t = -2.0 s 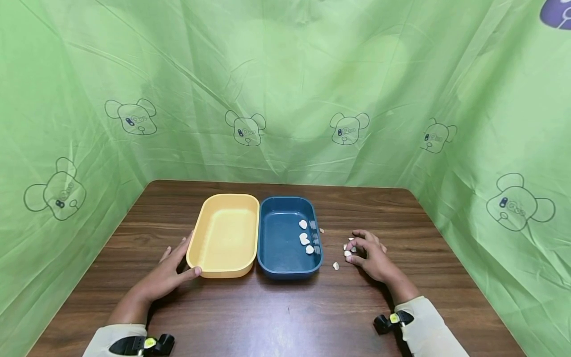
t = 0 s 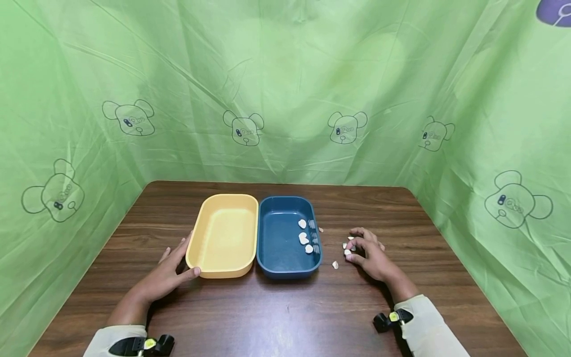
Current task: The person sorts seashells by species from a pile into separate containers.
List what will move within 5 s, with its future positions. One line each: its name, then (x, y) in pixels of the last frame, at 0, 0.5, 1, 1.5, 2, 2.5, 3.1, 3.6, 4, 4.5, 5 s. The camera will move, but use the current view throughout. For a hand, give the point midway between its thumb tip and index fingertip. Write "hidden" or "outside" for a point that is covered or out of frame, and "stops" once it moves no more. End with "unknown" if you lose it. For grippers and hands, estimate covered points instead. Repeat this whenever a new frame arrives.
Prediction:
white seashell: (347, 253) (346, 246) (348, 239) (338, 233) (325, 227) (316, 226) (309, 252) stops
right hand: (347, 257) (347, 250) (346, 242) (337, 236) (324, 231) (314, 231) (309, 227) (316, 226) (321, 226) (334, 225) (344, 222)

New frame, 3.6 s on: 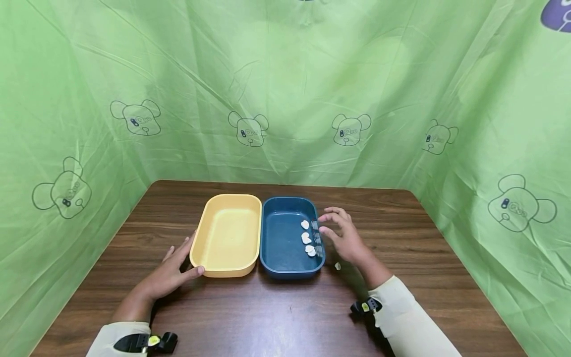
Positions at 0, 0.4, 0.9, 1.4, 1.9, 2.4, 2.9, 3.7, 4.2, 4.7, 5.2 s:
right hand: (319, 227) (324, 227) (336, 226) (347, 224) (355, 229) (358, 233) (358, 239) stops

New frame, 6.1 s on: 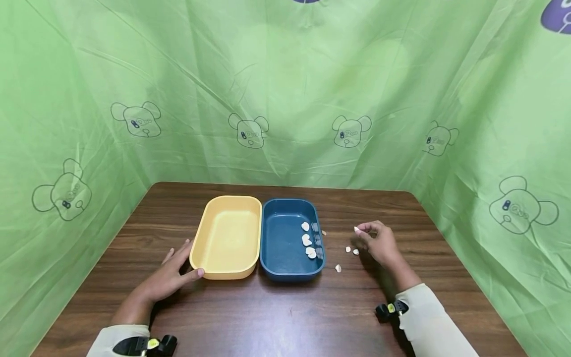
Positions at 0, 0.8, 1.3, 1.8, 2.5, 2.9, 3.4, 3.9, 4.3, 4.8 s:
small off-white seashell: (356, 229) (327, 212) (295, 217) (268, 227) (250, 237) (249, 250) stops
right hand: (357, 232) (326, 216) (293, 220) (267, 231) (248, 239) (251, 238) (265, 238) (284, 234) (297, 230) (316, 229)

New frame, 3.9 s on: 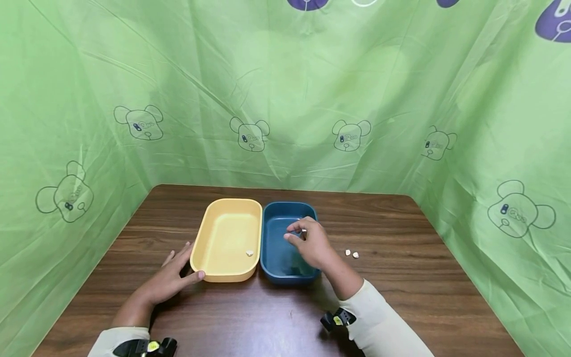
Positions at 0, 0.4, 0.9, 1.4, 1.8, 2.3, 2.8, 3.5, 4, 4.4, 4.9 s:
right hand: (285, 236) (298, 232) (316, 231) (331, 234) (340, 237) (353, 241) (354, 247) (355, 254) stops

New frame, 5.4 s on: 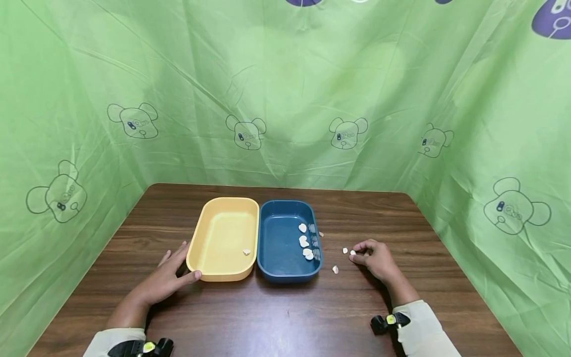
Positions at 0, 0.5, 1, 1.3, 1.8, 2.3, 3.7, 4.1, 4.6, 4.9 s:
small white seashell: (352, 253) (353, 252) (354, 248) (353, 243) (348, 234) (334, 226) (270, 224) (257, 229) (249, 239) (245, 243)
right hand: (352, 257) (353, 256) (354, 252) (353, 247) (348, 236) (333, 228) (267, 226) (253, 233) stops

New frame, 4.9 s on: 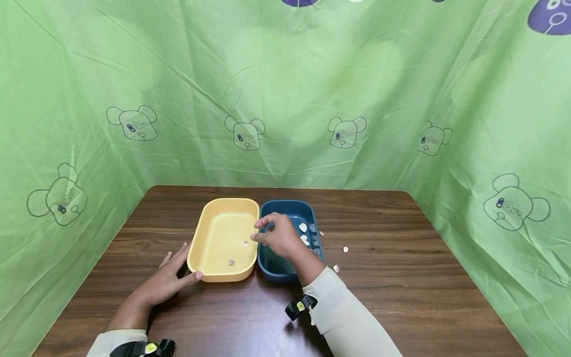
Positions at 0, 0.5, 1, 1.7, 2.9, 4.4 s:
right hand: (251, 235) (263, 233) (283, 231) (325, 227) (343, 242) (343, 252)

